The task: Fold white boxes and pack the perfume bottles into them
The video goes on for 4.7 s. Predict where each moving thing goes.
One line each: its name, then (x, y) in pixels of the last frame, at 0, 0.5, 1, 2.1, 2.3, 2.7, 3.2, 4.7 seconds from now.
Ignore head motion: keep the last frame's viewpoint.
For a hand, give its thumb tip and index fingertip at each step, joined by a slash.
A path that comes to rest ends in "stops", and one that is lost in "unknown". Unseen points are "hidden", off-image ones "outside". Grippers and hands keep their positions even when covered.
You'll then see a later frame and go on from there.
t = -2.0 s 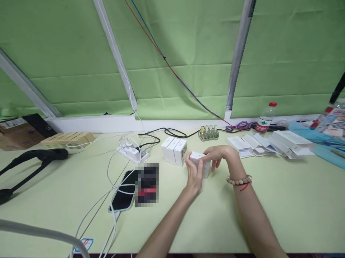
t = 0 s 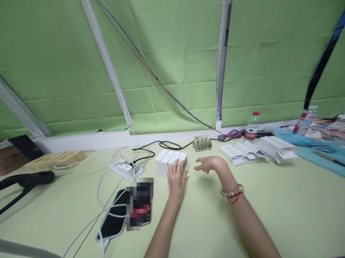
left hand: (185, 169)/(183, 161) (182, 173)/(186, 161) (194, 177)/(198, 174) (203, 183)/(207, 185) (204, 184)/(207, 186) (204, 185)/(208, 187) stops
right hand: (195, 169)/(197, 161) (188, 177)/(186, 169) (226, 145)/(225, 137) (245, 144)/(245, 145) (243, 139)/(243, 139) (240, 146)/(242, 146) (238, 146)/(239, 147) (237, 148)/(238, 148)

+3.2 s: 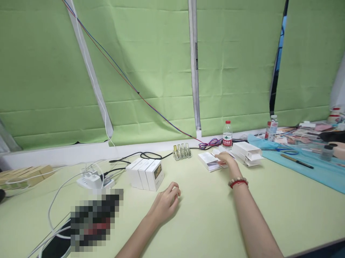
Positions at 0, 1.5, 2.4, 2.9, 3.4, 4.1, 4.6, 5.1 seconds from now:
white folded cardboard insert: hidden (221, 154) (190, 186) (170, 171) (176, 179) (179, 185) (179, 199) (176, 195)
left hand: (174, 196)/(179, 197) (176, 197)/(181, 198) (178, 189)/(172, 174) (167, 178)/(169, 179) (169, 178)/(173, 177) (178, 185)/(176, 176) (176, 180)/(176, 179) (173, 183)/(166, 171)
right hand: (214, 154)/(216, 155) (214, 156)/(216, 156) (183, 174)/(192, 179) (176, 157)/(167, 153) (171, 167)/(168, 148) (172, 178)/(164, 163) (174, 196)/(178, 184) (182, 181)/(173, 168)

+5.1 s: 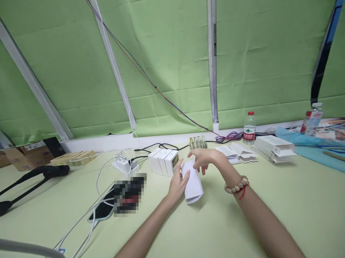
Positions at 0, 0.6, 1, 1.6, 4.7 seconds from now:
white folded cardboard insert: (192, 181) (191, 180) (191, 178) (191, 176) (188, 188)
left hand: (188, 170)/(182, 159) (192, 173)/(184, 160) (190, 171)/(187, 161) (190, 173)/(180, 158) (181, 169)/(192, 171)
right hand: (198, 169)/(189, 157) (189, 165)/(181, 154) (183, 166)/(182, 154) (180, 169)/(184, 167) unknown

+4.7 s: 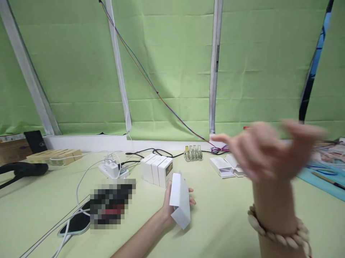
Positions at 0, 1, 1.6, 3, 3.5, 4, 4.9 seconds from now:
white folded cardboard insert: (181, 201) (185, 196) (179, 191) (180, 197) (181, 193) (187, 188) (180, 194)
left hand: (176, 179)/(186, 183) (180, 180)/(188, 172) (172, 173)/(182, 171) (178, 173)/(189, 179) (178, 174)/(177, 170) (178, 174)/(173, 165) (176, 172)/(185, 172)

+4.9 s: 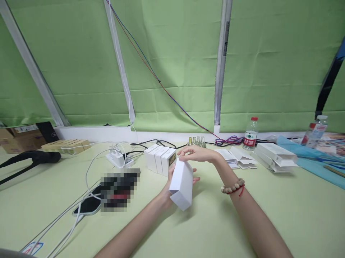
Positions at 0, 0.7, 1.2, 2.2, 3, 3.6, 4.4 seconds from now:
white folded cardboard insert: (182, 183) (188, 183) (185, 175) (187, 181) (183, 176) (184, 165) (195, 161)
left hand: (178, 162)/(187, 163) (183, 168)/(181, 159) (179, 164)/(172, 156) (179, 167)/(172, 155) (175, 163)/(169, 154) (187, 175)/(166, 153) (190, 174)/(180, 157)
right hand: (180, 160)/(182, 162) (179, 165)/(180, 161) (174, 158)/(178, 163) (173, 168)/(176, 163) (168, 153)/(168, 161) (169, 153)/(172, 146) (183, 159)/(189, 144)

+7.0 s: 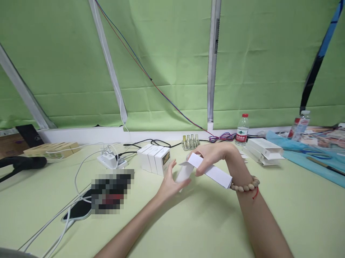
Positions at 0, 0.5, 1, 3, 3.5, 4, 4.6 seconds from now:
white folded cardboard insert: (211, 171) (197, 147) (197, 131) hidden (234, 131) (223, 125) (218, 155)
open white perfume carton: (185, 171) (178, 177) (181, 170) (190, 170) (190, 169) (190, 169) (186, 165)
left hand: (188, 178)/(175, 160) (183, 175)/(176, 160) (188, 180)/(171, 162) (190, 182)/(181, 158) (181, 178)/(187, 170) (188, 178)/(190, 170) (187, 172)/(187, 166)
right hand: (197, 176)/(195, 171) (187, 143)/(182, 117) (188, 121)/(199, 102) unknown

